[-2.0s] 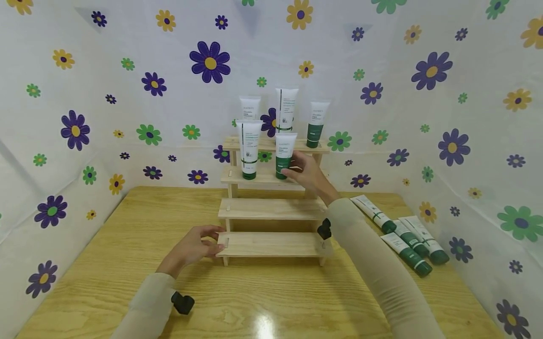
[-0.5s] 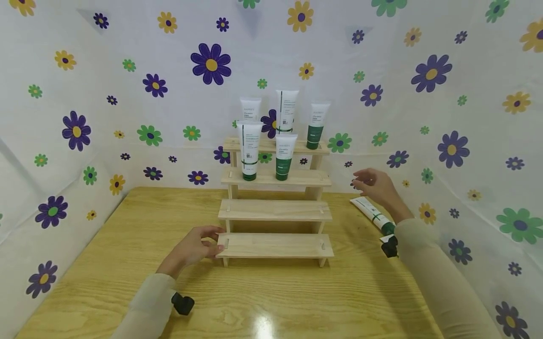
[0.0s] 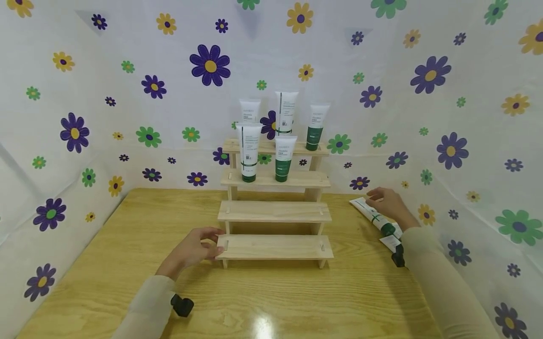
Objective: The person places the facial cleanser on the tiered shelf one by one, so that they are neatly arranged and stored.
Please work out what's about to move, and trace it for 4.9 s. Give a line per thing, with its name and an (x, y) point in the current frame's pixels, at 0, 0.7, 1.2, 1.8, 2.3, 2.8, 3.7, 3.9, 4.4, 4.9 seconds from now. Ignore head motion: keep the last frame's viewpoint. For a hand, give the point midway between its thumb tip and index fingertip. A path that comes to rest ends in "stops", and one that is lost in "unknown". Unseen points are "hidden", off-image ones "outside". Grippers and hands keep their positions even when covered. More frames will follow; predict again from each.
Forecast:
tall white cleanser tube with green cap: (372, 216) (372, 216) (364, 212) (365, 214) (364, 211) (357, 199) (349, 168) (344, 162) (331, 156) (321, 155)
right hand: (365, 197) (374, 208) (376, 211) (372, 214) (369, 211) (362, 201) (351, 171) (347, 164) (332, 159) (322, 159)

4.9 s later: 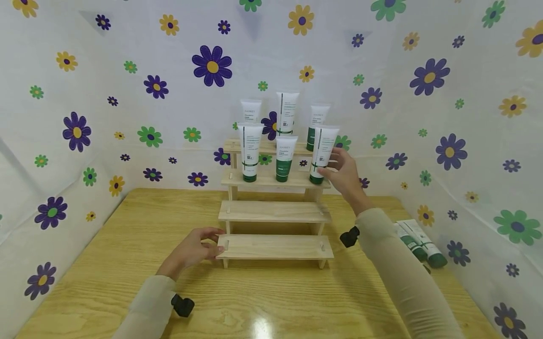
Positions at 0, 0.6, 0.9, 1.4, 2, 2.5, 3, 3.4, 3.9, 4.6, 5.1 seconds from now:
right hand: (322, 159) (319, 159) (318, 160) (317, 159) (317, 159) (317, 160) (322, 159) (346, 170) (372, 199) (398, 228) unknown

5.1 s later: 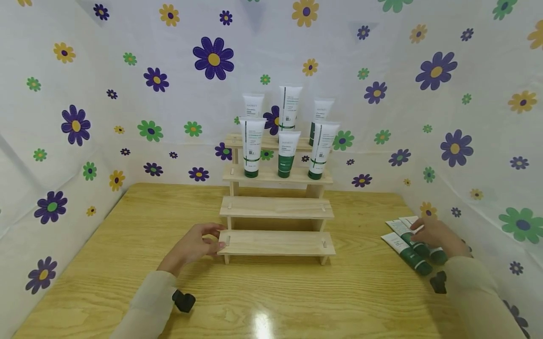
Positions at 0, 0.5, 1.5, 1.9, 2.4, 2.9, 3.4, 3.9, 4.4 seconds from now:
short white and green cleanser tube: (408, 236) (403, 238) (397, 237) (396, 235) (389, 222) (374, 205) (359, 196) (342, 189) (318, 186)

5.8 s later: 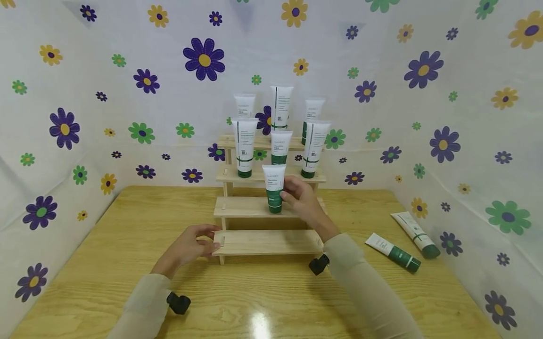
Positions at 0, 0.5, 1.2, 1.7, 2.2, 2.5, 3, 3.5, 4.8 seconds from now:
right hand: (280, 186) (275, 186) (273, 187) (272, 187) (271, 187) (282, 188) (329, 203) (368, 223) (389, 246)

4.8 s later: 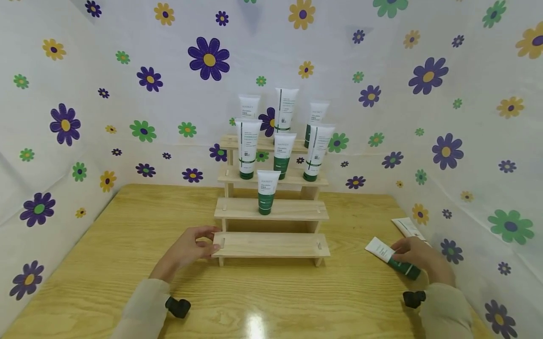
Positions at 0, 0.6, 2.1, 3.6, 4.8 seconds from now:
short white and green cleanser tube: (393, 258) (392, 257) (366, 226) (317, 191) (299, 194)
right hand: (390, 251) (388, 252) (364, 222) (320, 189) (303, 192)

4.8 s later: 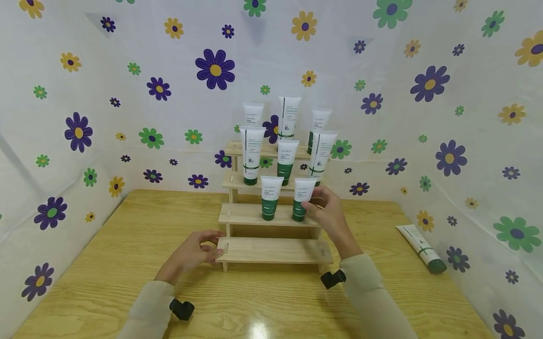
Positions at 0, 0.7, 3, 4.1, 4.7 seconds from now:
tall white cleanser tube with green cap: (422, 248) (422, 248) hidden (405, 243) (396, 243)

